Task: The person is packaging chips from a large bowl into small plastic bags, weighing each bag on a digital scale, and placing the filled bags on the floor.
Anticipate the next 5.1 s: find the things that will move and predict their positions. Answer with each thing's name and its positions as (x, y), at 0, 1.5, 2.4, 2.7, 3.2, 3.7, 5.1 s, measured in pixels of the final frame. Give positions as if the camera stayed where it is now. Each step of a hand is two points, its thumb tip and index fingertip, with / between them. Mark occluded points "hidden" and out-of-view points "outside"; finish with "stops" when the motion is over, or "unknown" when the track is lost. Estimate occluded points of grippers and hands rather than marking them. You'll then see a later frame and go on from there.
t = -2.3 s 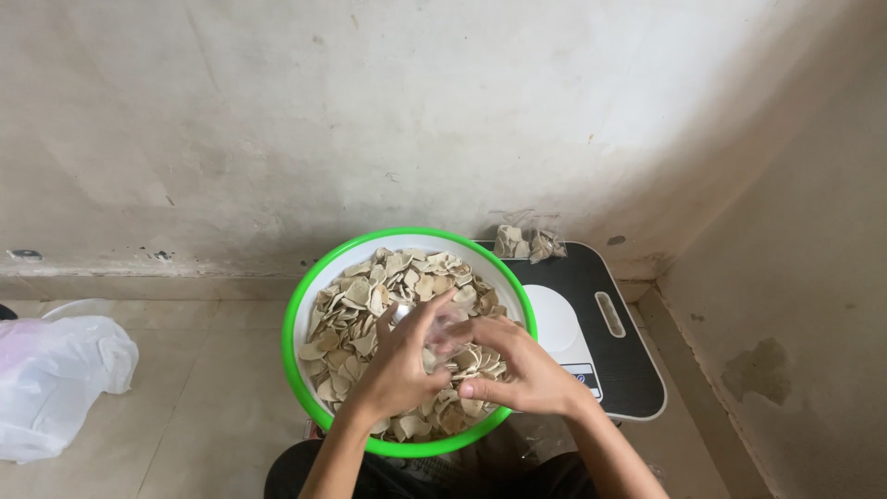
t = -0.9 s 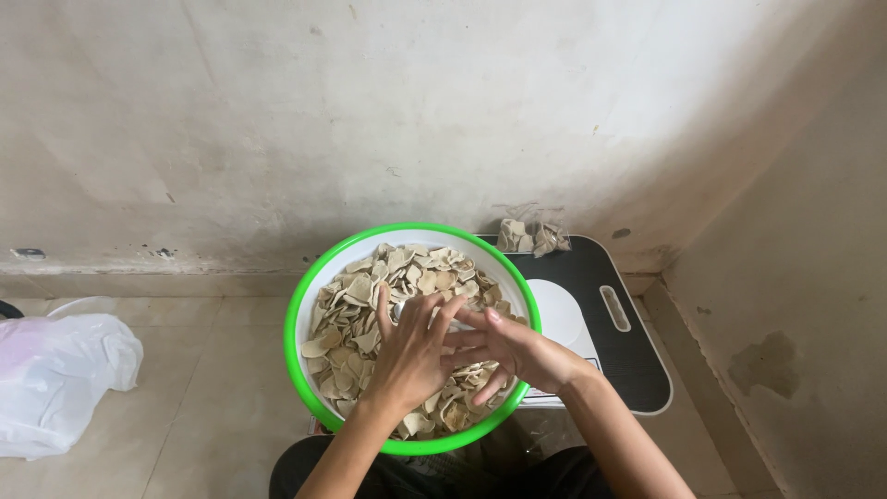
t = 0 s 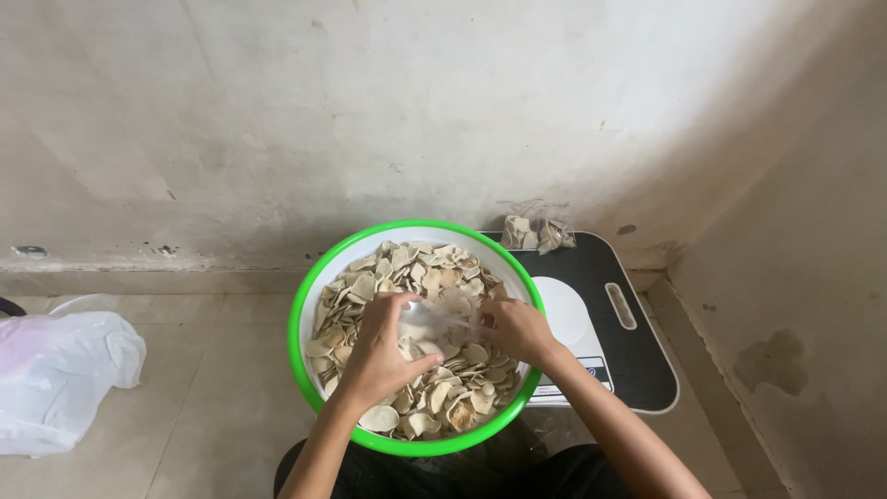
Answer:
small clear plastic bag: (441, 326) (445, 340) (457, 320) (470, 317) (478, 317) (476, 315) (471, 307)
metal spoon: (455, 322) (456, 286) (444, 262) (460, 260) (471, 260) (470, 266) (466, 253)
left hand: (437, 358)/(422, 297) (414, 351)/(430, 334) (439, 310)/(445, 302) (444, 317)/(447, 322) (454, 311)/(465, 307) (458, 316)/(475, 304) (456, 318)/(492, 311)
right hand: (476, 332)/(482, 326) (475, 309)/(484, 301) (460, 305)/(472, 293) (472, 301)/(482, 289) (471, 301)/(492, 290) (484, 305)/(492, 288) (473, 296)/(482, 275)

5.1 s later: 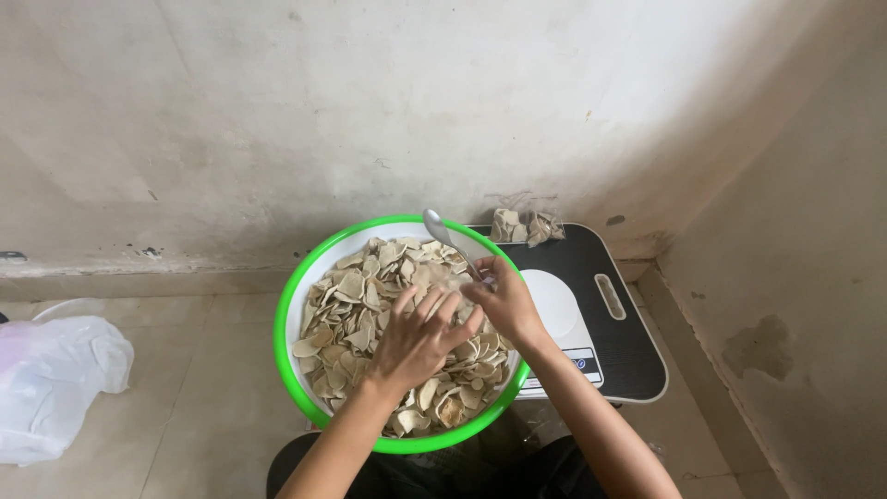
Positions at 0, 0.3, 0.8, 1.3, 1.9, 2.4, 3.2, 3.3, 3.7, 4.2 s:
small clear plastic bag: (460, 302) (468, 307) (463, 308) (448, 299) (422, 289) (425, 285) (431, 288) (430, 290) (430, 289) (422, 290)
metal spoon: (455, 248) (447, 257) (450, 270) (432, 263) (469, 246) (476, 276) (467, 308) (467, 313) (472, 322) (499, 289)
left hand: (445, 313)/(481, 305) (451, 312)/(454, 308) (452, 321)/(464, 310) (443, 324)/(450, 272) (422, 310)/(390, 254) (423, 313)/(394, 257) (428, 318)/(405, 257) stops
right hand: (461, 292)/(471, 270) (461, 295)/(468, 270) (464, 305)/(471, 277) (451, 292)/(461, 273) (487, 269)/(480, 254) (494, 282)/(486, 285) (494, 305)/(478, 301) (494, 316)/(479, 312) (498, 322)/(482, 320) (543, 265)/(518, 277)

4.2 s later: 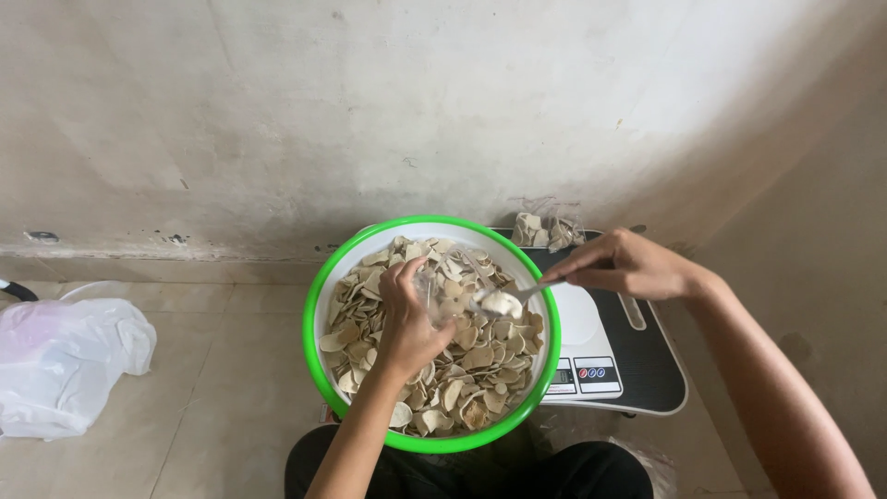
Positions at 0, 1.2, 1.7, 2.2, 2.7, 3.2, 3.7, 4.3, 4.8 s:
metal spoon: (525, 294) (496, 274) (492, 317) (541, 302) (499, 223) (484, 236) (449, 229) (437, 277) (517, 223)
left hand: (447, 315)/(428, 254) (457, 320)/(428, 254) (452, 319)/(421, 254) (454, 317)/(422, 253) (465, 314)/(421, 251) (450, 302)/(401, 252) (461, 308)/(424, 253) (492, 340)/(465, 280) (464, 305)/(445, 267)
right hand: (571, 272)/(545, 283) (514, 270)/(498, 269) (514, 318)/(491, 317) (567, 290)/(540, 298) (541, 222)/(512, 211) (527, 241)/(497, 238) (471, 252)/(477, 251) (475, 269)/(474, 258) (549, 228)/(546, 225)

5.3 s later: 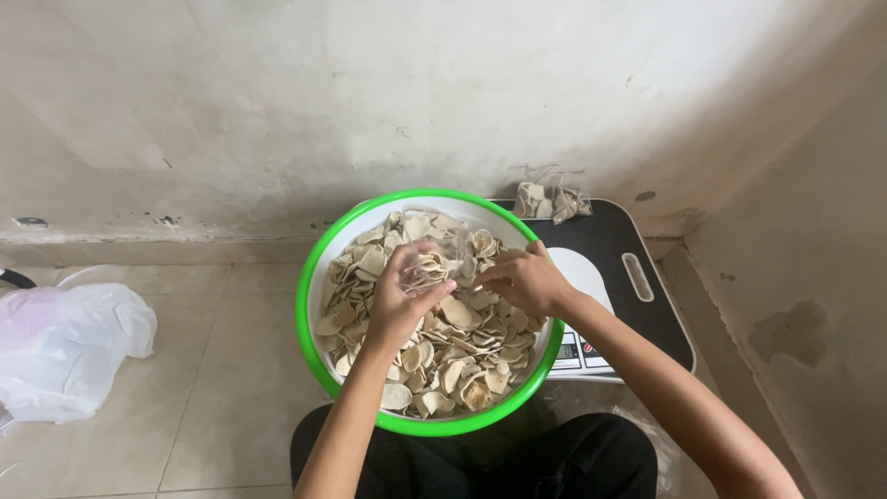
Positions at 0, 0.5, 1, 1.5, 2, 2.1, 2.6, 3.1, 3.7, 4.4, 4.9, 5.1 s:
metal spoon: (482, 284) (510, 288) (493, 202) (486, 218) (496, 220) (498, 182) (510, 243) (496, 275) (531, 218) (535, 190) (489, 274) (488, 288)
left hand: (454, 281)/(433, 242) (454, 281)/(435, 243) (455, 286)/(435, 248) (454, 292)/(443, 256) (448, 287)/(440, 253) (442, 286)/(429, 248) (448, 285)/(434, 250) (451, 286)/(437, 249) (450, 287)/(435, 250) (455, 289)/(434, 263) (457, 290)/(435, 269) (458, 290)/(436, 274)
right hand: (485, 287)/(482, 285) (534, 279)/(521, 282) (531, 180)/(530, 178) (505, 225)/(493, 207) (524, 207)/(521, 194) (548, 173)/(581, 179) (528, 241)/(523, 242) (514, 275)/(509, 273) (583, 212)/(568, 210) (564, 196)/(567, 196) (492, 299)/(487, 270) (485, 305)/(482, 278)

